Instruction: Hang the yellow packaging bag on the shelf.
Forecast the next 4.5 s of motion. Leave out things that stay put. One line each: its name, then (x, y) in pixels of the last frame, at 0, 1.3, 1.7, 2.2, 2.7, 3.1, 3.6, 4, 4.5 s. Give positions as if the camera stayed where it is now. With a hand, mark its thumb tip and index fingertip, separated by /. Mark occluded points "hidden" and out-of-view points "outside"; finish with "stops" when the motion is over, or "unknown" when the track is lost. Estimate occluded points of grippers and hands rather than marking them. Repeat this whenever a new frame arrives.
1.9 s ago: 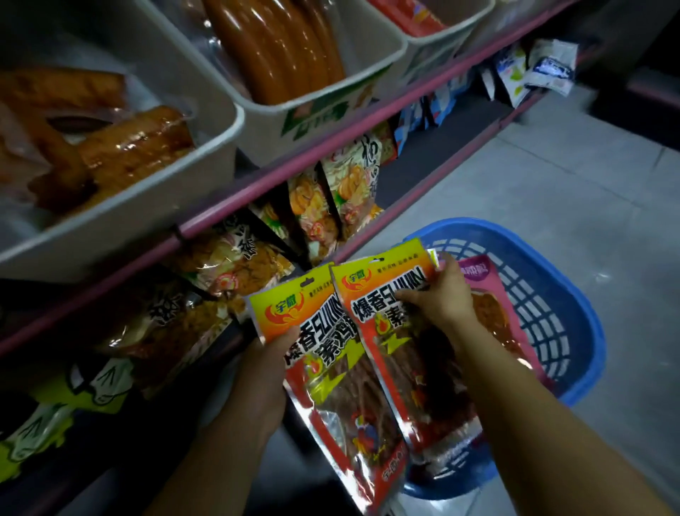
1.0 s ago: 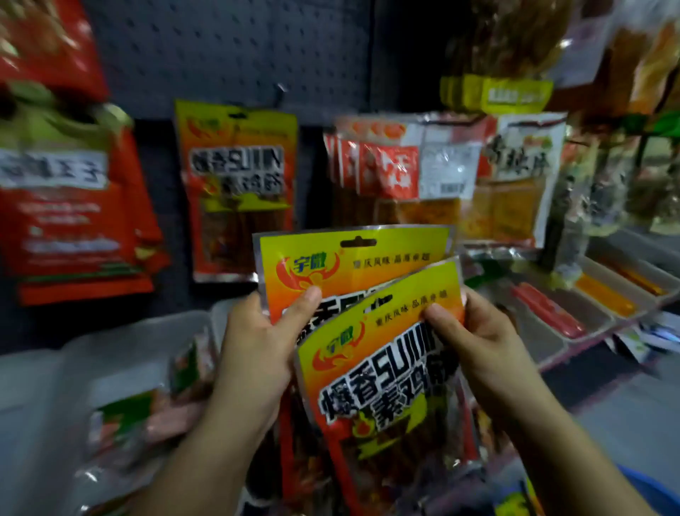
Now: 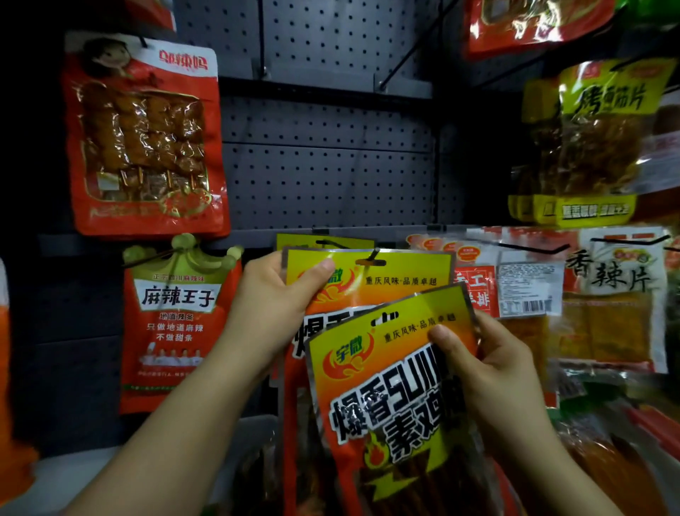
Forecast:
yellow and orange snack bag: (340, 311) (321, 289) (328, 271) hidden hidden hidden hidden hidden hidden
yellow and orange snack bag: (409, 423) (369, 369) (358, 377) (370, 363) (366, 366) (338, 348) (325, 318) stops
left hand: (328, 258)/(331, 266) (297, 276)/(283, 270) (328, 306)/(294, 270) (339, 261)/(341, 292) (337, 260)/(347, 280) (305, 286)/(305, 281) (295, 270)/(291, 275) (292, 350)/(289, 347) (274, 442)/(261, 430)
right hand: (434, 326)/(431, 315) (388, 300)/(383, 301) (397, 294)/(388, 296) (435, 249)/(415, 257) (417, 247)/(403, 262) (389, 281)/(388, 300) (367, 265)/(366, 272) (355, 357)/(359, 357) (375, 421)/(377, 414)

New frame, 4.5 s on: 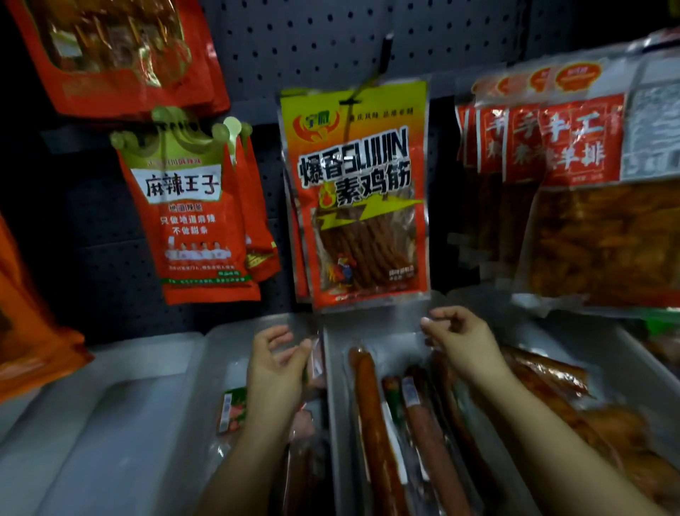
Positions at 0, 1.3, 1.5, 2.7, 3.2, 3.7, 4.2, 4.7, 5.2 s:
yellow and orange snack bag: hidden outside outside outside outside (284, 219) (360, 91) (383, 150) (361, 154)
yellow and orange snack bag: hidden outside outside outside outside (373, 493) (418, 365) (426, 321) (397, 253)
left hand: (307, 337)/(293, 325) outside outside outside (610, 431)/(635, 421) (261, 183)/(278, 174) (334, 17)/(329, 37) (340, 112)/(340, 112) (318, 133)/(317, 133)
right hand: (421, 321)/(425, 314) outside outside outside outside (444, 250)/(460, 250) (543, 156)/(531, 146) (478, 185)/(481, 176) (415, 166)/(419, 155)

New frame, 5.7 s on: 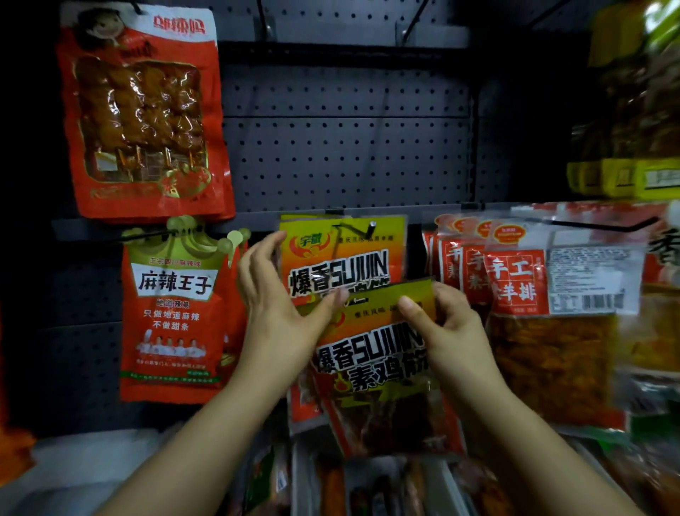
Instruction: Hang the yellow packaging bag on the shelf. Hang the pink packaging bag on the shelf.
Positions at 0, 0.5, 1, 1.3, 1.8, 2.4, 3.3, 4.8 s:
yellow and orange snack bag: (382, 375) (346, 389) (351, 381) (341, 379) (343, 319) (353, 312) (327, 249) (327, 249)
left hand: (347, 289)/(292, 232) (328, 264)/(295, 229) (339, 247)/(302, 217) (324, 275)/(311, 254) (310, 258)/(297, 278) (308, 363)/(300, 361) outside outside
right hand: (402, 295)/(399, 292) (440, 251)/(422, 256) (428, 228)/(421, 246) (419, 251)/(419, 284) (397, 242)/(401, 269) (397, 373)/(399, 390) outside unknown

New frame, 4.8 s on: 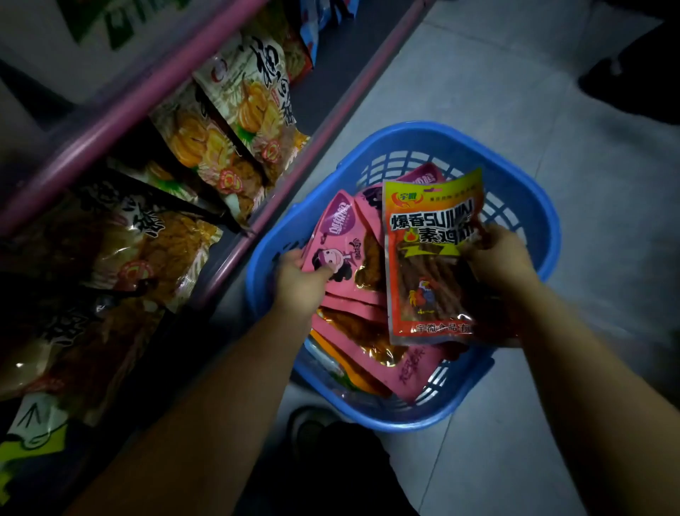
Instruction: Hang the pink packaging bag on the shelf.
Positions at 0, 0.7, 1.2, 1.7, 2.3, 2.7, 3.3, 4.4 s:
yellow and orange snack bag: (438, 266) (419, 288) (407, 266) hidden hidden hidden hidden hidden
pink snack bag: (356, 255) (355, 262) (305, 250) hidden hidden hidden hidden hidden
left hand: (332, 263)/(313, 253) (354, 218)/(357, 227) (277, 233)/(285, 219) unknown
right hand: (463, 243)/(466, 235) (439, 269)/(442, 255) (426, 265)/(427, 246) unknown

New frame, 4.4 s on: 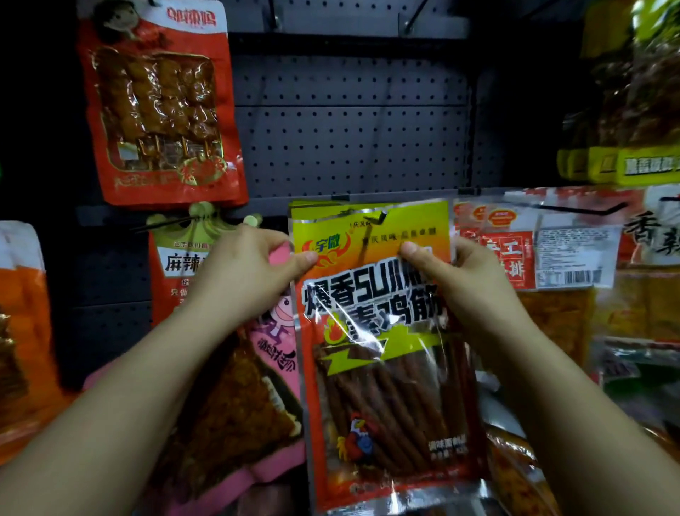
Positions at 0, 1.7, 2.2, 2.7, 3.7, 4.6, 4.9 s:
yellow and orange snack bag: (385, 356) (354, 16) stops
pink snack bag: (234, 394) (441, 347) outside outside outside (276, 95) (278, 89)
left hand: (316, 246)/(279, 273) (354, 216)/(360, 265) unknown
right hand: (403, 245)/(404, 252) (497, 295)/(448, 308) outside outside outside (306, 48)/(310, 60) (325, 81)/(340, 90)

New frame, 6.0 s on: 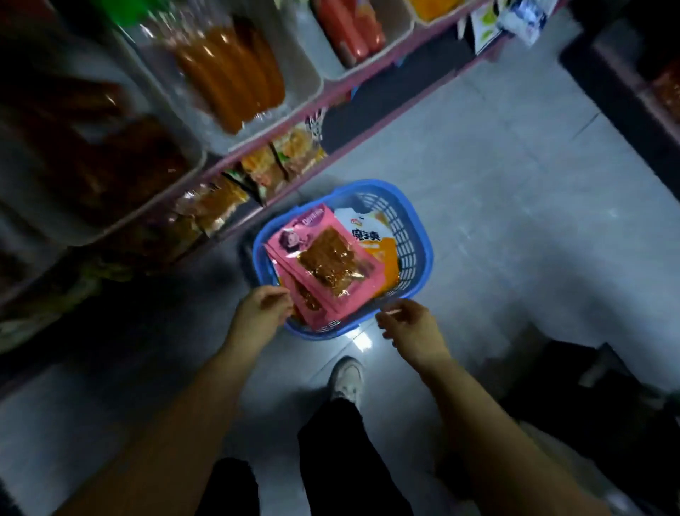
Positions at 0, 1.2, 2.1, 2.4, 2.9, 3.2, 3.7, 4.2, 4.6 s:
pink snack bag: (303, 296) (291, 268) hidden hidden hidden hidden hidden hidden hidden
pink snack bag: (327, 261) (356, 257) hidden hidden hidden hidden hidden hidden hidden
left hand: (285, 303)/(288, 293) (278, 254)/(275, 245) unknown
right hand: (379, 314)/(379, 315) (380, 252)/(382, 238) unknown

